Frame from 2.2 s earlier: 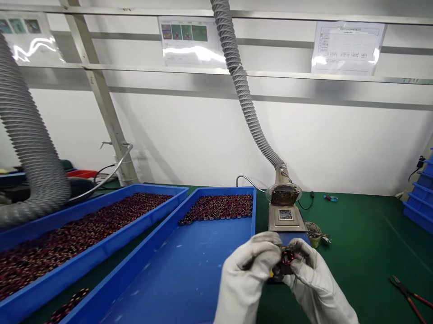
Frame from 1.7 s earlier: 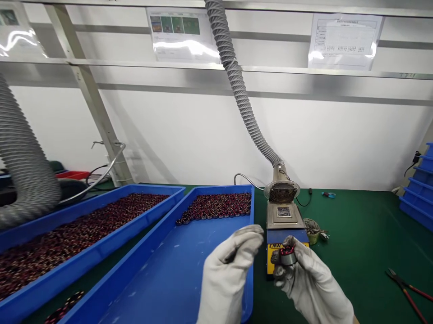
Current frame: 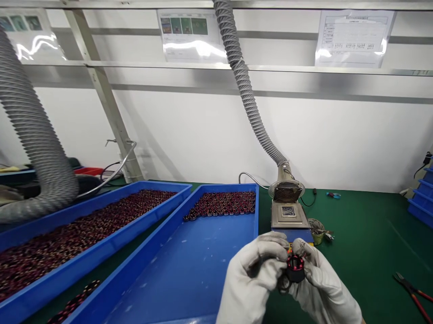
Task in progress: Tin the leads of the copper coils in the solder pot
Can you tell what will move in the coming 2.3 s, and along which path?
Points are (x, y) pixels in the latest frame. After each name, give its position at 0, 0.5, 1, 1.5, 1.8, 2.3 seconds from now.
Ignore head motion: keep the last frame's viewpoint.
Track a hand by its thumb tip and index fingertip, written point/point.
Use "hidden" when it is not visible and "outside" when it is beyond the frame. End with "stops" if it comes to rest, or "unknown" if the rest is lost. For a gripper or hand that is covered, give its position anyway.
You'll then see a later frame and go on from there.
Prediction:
black ring coil with copper windings: (296, 267) (296, 257) (293, 262) (292, 262) (290, 264) (287, 263)
small cylindrical metal tool: (283, 284) (298, 289) (313, 293) (308, 288) (308, 290) (305, 289)
left hand: (275, 256)/(281, 259) (277, 259)/(285, 267) (272, 240)/(272, 238) (276, 251)/(273, 235) (267, 242)/(264, 235) (264, 237)/(262, 231)
right hand: (303, 265)/(296, 250) (296, 261)/(309, 259) (292, 268)/(294, 289) (289, 266)/(296, 287) (287, 269)/(296, 289) (286, 270)/(295, 288)

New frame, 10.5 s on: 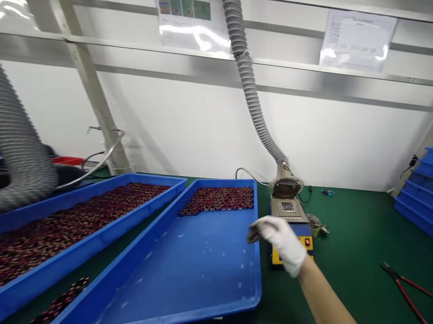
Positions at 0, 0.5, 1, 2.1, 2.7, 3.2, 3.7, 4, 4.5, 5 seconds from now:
black ring coil with copper windings: hidden (328, 298) (314, 224) (305, 235) (297, 231) (294, 233) (296, 233) (295, 236) (297, 240) (299, 232)
small cylindrical metal tool: (253, 235) (388, 242) (334, 214) (316, 219) (288, 247) (285, 247) (289, 251) (287, 250) (289, 257) (306, 254)
right hand: (260, 230)/(251, 235) (385, 214)/(387, 252) (336, 215)/(326, 210) (323, 223)/(320, 218) (300, 236)/(290, 226) (297, 233)/(291, 227) (301, 231)/(295, 224) (299, 232)/(293, 229) (302, 237)/(295, 229) (293, 245)/(299, 231)

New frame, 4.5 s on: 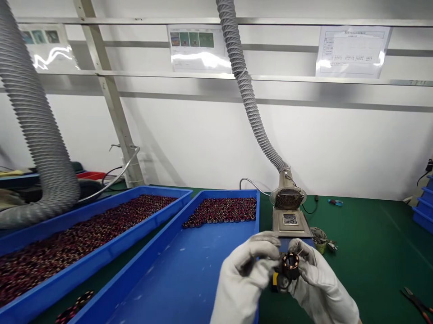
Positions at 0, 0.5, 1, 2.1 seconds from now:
black ring coil with copper windings: (290, 265) (291, 254) (296, 254) (282, 264)
small cylindrical metal tool: (283, 283) (300, 280) (319, 277) (301, 289)
left hand: (266, 255)/(272, 258) (274, 255)/(285, 259) (287, 252)/(279, 232) (267, 241)/(263, 230)
right hand: (297, 260)/(291, 249) (285, 269)/(294, 252) (293, 261)/(304, 264) (284, 269)/(288, 284)

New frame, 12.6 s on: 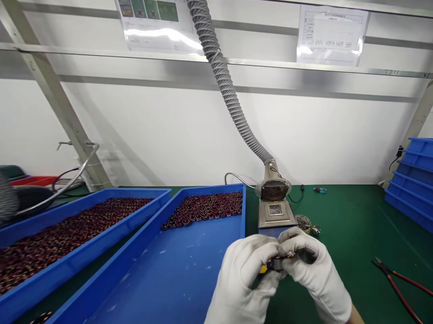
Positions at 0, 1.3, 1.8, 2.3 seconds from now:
black ring coil with copper windings: (276, 263) (269, 258) (265, 261) (267, 254)
small cylindrical metal tool: (302, 256) hidden hidden (280, 248)
left hand: (271, 265)/(281, 251) (262, 258)/(270, 259) (250, 252)/(256, 256) (273, 258)/(274, 237)
right hand: (278, 266)/(281, 257) (272, 255)/(267, 241) (270, 257)/(266, 244) (292, 240)/(272, 238)

